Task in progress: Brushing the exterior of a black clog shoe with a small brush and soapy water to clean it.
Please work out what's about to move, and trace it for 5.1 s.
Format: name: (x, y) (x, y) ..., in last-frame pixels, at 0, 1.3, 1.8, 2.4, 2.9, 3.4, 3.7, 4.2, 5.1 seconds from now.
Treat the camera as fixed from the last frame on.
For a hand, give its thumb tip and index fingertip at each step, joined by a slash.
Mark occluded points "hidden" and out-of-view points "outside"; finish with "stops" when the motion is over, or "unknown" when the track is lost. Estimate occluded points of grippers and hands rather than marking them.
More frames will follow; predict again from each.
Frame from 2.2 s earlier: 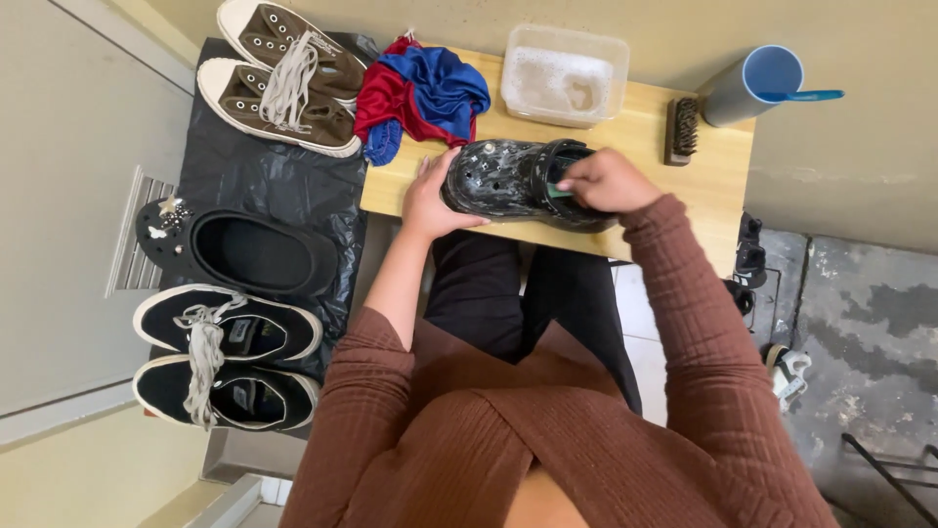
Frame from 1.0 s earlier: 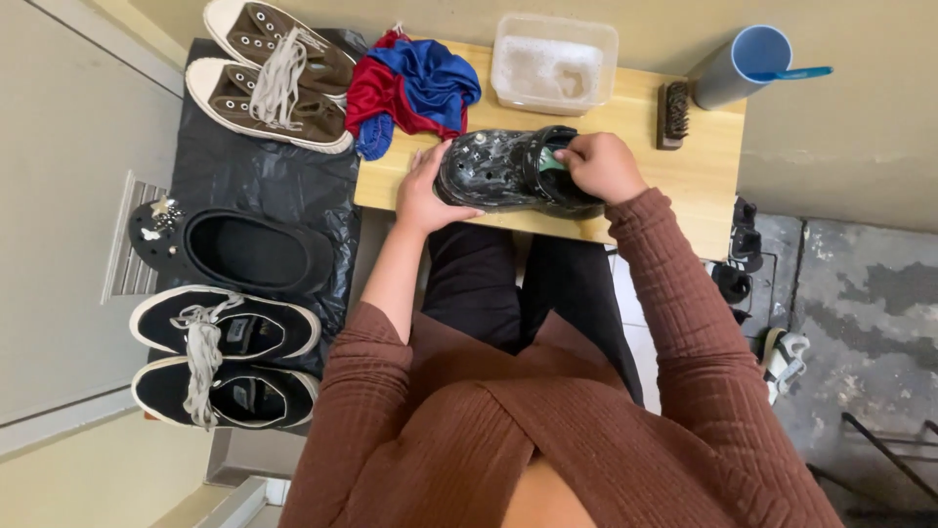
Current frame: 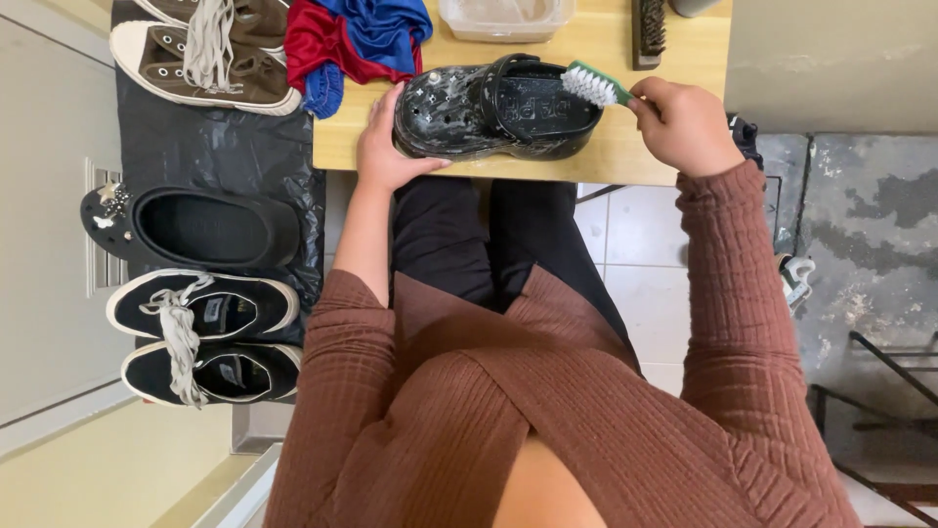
green scrub brush with white bristles: (605, 88) (528, 114) (545, 112) (533, 96) (536, 117) (582, 98) (540, 114) (578, 94) (551, 102)
right hand: (638, 102)/(635, 104) (540, 125)/(539, 122) (567, 114)/(570, 112) (546, 110)/(549, 107) (552, 123)/(554, 120) (607, 103)/(607, 103) (561, 123)/(564, 117) (603, 92)/(604, 96) (568, 116)/(570, 112)

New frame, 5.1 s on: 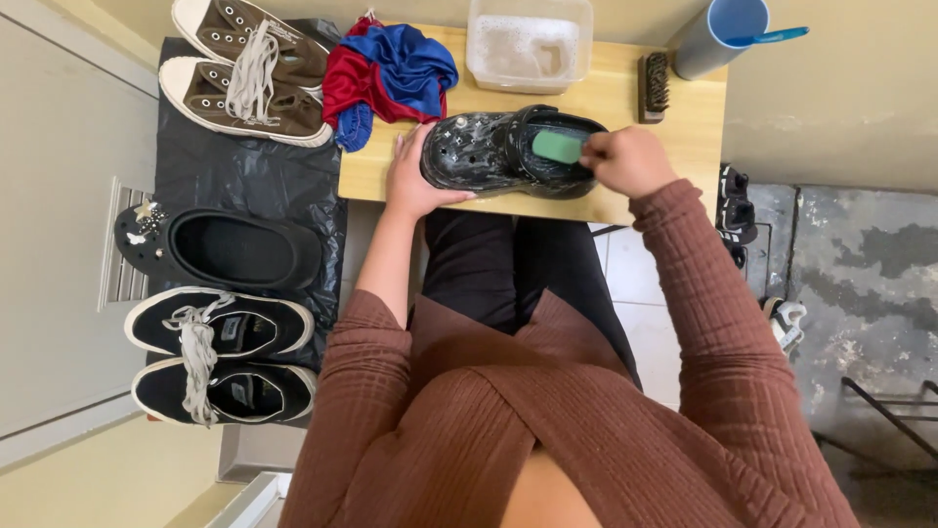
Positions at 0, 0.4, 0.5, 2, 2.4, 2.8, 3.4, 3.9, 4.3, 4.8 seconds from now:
green scrub brush with white bristles: (566, 148) (535, 131) (532, 127) (560, 149) (568, 131) (619, 65) (580, 46) (620, 79) (599, 145) (593, 159)
right hand: (581, 162)/(584, 158) (560, 138)/(561, 139) (553, 133)/(551, 136) (579, 149)/(582, 150) (588, 130)/(590, 141) (644, 76)/(658, 91) (596, 61)/(598, 65) (631, 102)/(636, 110) (606, 165)/(616, 170) (606, 171)/(610, 176)

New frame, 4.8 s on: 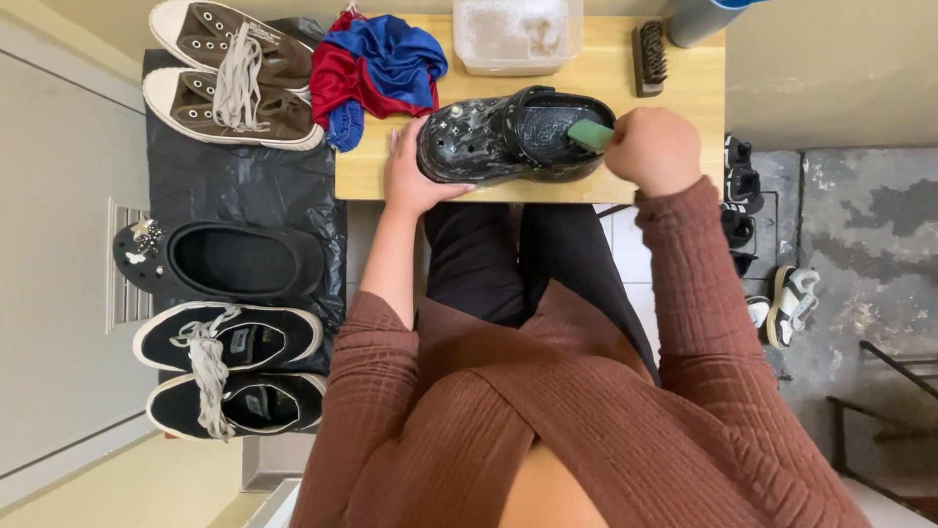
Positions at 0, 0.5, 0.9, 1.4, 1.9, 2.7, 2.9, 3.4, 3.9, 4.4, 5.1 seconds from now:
green scrub brush with white bristles: (595, 136) (574, 139) (565, 143) (596, 122) (563, 114) (576, 115) (536, 148) (543, 134) (536, 121) (539, 127) (540, 129)
right hand: (610, 148)/(614, 153) (597, 135)/(594, 135) (586, 140)/(587, 138) (626, 117)/(622, 119) (579, 122)/(582, 115) (595, 116)/(598, 115) (539, 158)/(543, 157) (558, 134)/(557, 129) (532, 130)/(536, 127) (531, 146)/(530, 147) (536, 143)/(541, 136)

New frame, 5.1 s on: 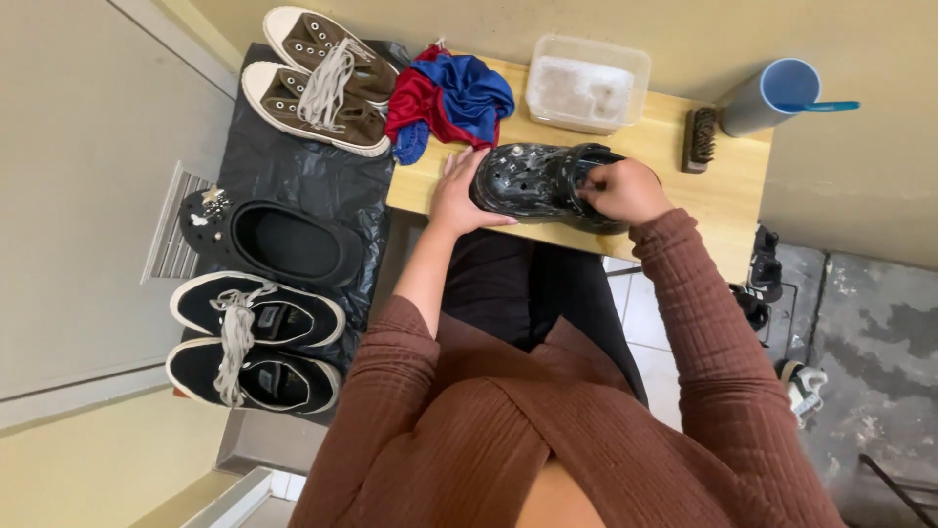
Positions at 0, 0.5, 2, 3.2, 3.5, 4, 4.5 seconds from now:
green scrub brush with white bristles: (588, 185) (582, 191) (606, 202) (554, 201) (575, 220) (674, 217) (653, 200)
right hand: (581, 196)/(587, 192) (583, 199)/(594, 194) (617, 208)/(631, 209) (566, 235)/(564, 221) (593, 249)/(587, 244) (673, 245)/(676, 243) (673, 210)/(667, 220)

